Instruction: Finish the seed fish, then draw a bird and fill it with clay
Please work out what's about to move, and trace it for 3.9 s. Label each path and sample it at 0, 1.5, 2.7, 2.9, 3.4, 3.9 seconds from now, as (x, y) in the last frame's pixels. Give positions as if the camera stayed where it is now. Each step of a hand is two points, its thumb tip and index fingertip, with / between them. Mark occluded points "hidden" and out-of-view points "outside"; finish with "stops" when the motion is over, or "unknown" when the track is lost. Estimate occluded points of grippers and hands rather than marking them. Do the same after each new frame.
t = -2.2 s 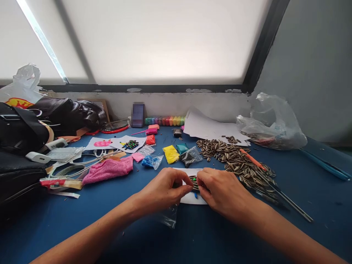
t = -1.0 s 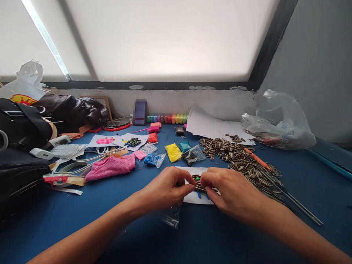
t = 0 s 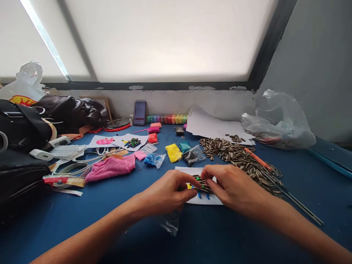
small clear bag of green clay: (171, 219) (201, 178) (202, 177) (204, 178) (199, 175) (198, 172)
left hand: (200, 192)/(204, 192) (206, 176)/(200, 165) (205, 177)/(201, 170) (205, 176)/(203, 172) (203, 178)/(200, 164) (202, 175)/(198, 163)
right hand: (208, 178)/(204, 186) (209, 178)/(209, 180) (211, 176)/(208, 170) (210, 173)/(209, 172) (213, 170)/(209, 176) (213, 169)/(211, 180)

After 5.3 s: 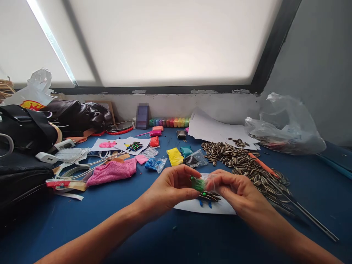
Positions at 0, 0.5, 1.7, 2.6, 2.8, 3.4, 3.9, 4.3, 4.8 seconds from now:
small clear bag of green clay: (203, 185) (202, 188) (201, 191) (201, 192) (200, 190) (180, 170) (170, 206) (175, 218) (167, 207)
left hand: (207, 195)/(203, 180) (206, 193)/(201, 187) (209, 189)/(198, 198) (211, 190)/(204, 199) (210, 188)/(202, 196) (185, 169)/(173, 166) (199, 175)/(198, 190) (209, 189)/(202, 207) (198, 176)/(196, 186)
right hand: (208, 182)/(207, 195) (204, 186)/(198, 189) (205, 191)/(205, 198) (206, 191)/(202, 196) (203, 191)/(202, 193) (222, 167)/(216, 169) (214, 174)/(217, 182) (203, 193)/(200, 197) (213, 180)/(225, 194)

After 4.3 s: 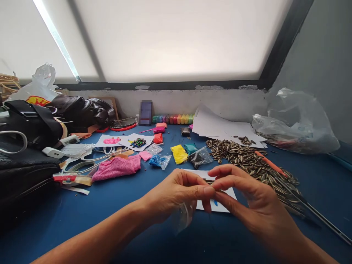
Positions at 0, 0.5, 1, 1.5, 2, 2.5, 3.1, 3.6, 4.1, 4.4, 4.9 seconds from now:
small clear bag of green clay: (182, 216) (174, 204) (174, 208) (175, 211) (178, 228) (173, 220) (168, 248) (169, 250) stops
small piece of green clay: hidden hidden hidden (214, 197) (217, 199) hidden hidden hidden (219, 192) (219, 192) (221, 189)
left hand: (218, 187)/(210, 205) (206, 174)/(203, 184) (209, 177)/(204, 187) (212, 182)/(205, 197) (218, 187)/(222, 214) (215, 186)/(221, 201) (220, 238)/(226, 246) (218, 242)/(226, 250) (218, 245)/(227, 249) stops
right hand: (211, 192)/(208, 195) (222, 178)/(235, 192) (211, 206)/(232, 228) (213, 198)/(218, 208) (208, 196)/(210, 179) (220, 179)/(222, 184) (219, 181)/(214, 182) (221, 190)/(221, 198) (223, 192)/(218, 196) (224, 191)/(220, 197) (224, 193)/(218, 194)

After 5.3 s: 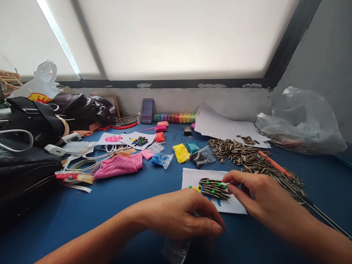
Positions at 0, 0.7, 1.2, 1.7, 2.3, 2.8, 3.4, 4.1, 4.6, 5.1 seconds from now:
small clear bag of green clay: (175, 248) (175, 243) (173, 206) (175, 215) (175, 219) (175, 220) (174, 220) (190, 194) (218, 179) (217, 177)
left hand: (223, 234)/(230, 241) (222, 227)/(229, 232) (198, 186)/(199, 176) (192, 196)/(199, 169) (190, 202)/(198, 171) (190, 201)/(199, 170) (189, 201)/(199, 172) (203, 157)/(204, 161) (224, 163)/(217, 167) (220, 176)/(211, 166)
right hand: (227, 183)/(221, 186) (225, 183)/(223, 186) (226, 181)/(221, 186) (228, 187)/(226, 195) (225, 189)/(227, 199) (226, 191)/(230, 198) (229, 188)/(230, 195) (220, 181)/(225, 201) (227, 166)/(225, 186) (231, 162)/(235, 186)

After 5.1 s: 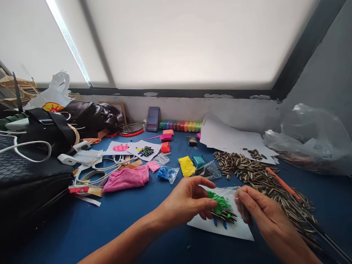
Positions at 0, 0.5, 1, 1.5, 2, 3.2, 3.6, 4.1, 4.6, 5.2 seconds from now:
white paper with seed and clay hedgehog: (218, 211) (218, 211) (218, 211) (218, 211) (218, 212) (215, 217) (214, 219) (214, 216) (217, 213) (219, 212)
small clear bag of green clay: (224, 203) (227, 201) (225, 204) (240, 178) (245, 178) (235, 185) (229, 186) (226, 183) stops
left hand: (227, 207)/(217, 189) (231, 210)/(220, 194) (224, 194)/(215, 204) (193, 179)/(196, 177) (190, 189)/(194, 188) (187, 191)/(197, 194) (186, 191)/(196, 196) (189, 190)/(194, 195) (189, 191)/(190, 198) (191, 190)/(191, 197)
right hand: (238, 189)/(241, 213) (239, 189)/(237, 210) (232, 197)/(231, 216) (250, 178)/(247, 190) (251, 179)/(249, 171) (244, 183)/(239, 178) (239, 191)/(239, 198) (233, 197)/(236, 207) (230, 199)/(237, 209) (230, 202)/(227, 206)

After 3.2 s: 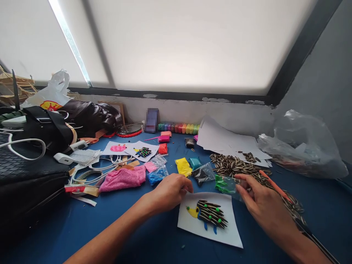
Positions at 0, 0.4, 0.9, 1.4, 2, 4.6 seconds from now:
small clear bag of green clay: (229, 186) (222, 187) (220, 184) stops
left hand: (182, 191)/(192, 195) (182, 192)/(191, 196) (184, 191)/(189, 196) (185, 192)/(185, 198) (186, 190)/(186, 197) (192, 187)/(188, 165)
right hand: (237, 184)/(232, 179) (232, 192)/(233, 198) (227, 197)/(230, 207) (224, 199)/(230, 209) (223, 202)/(220, 206) unknown

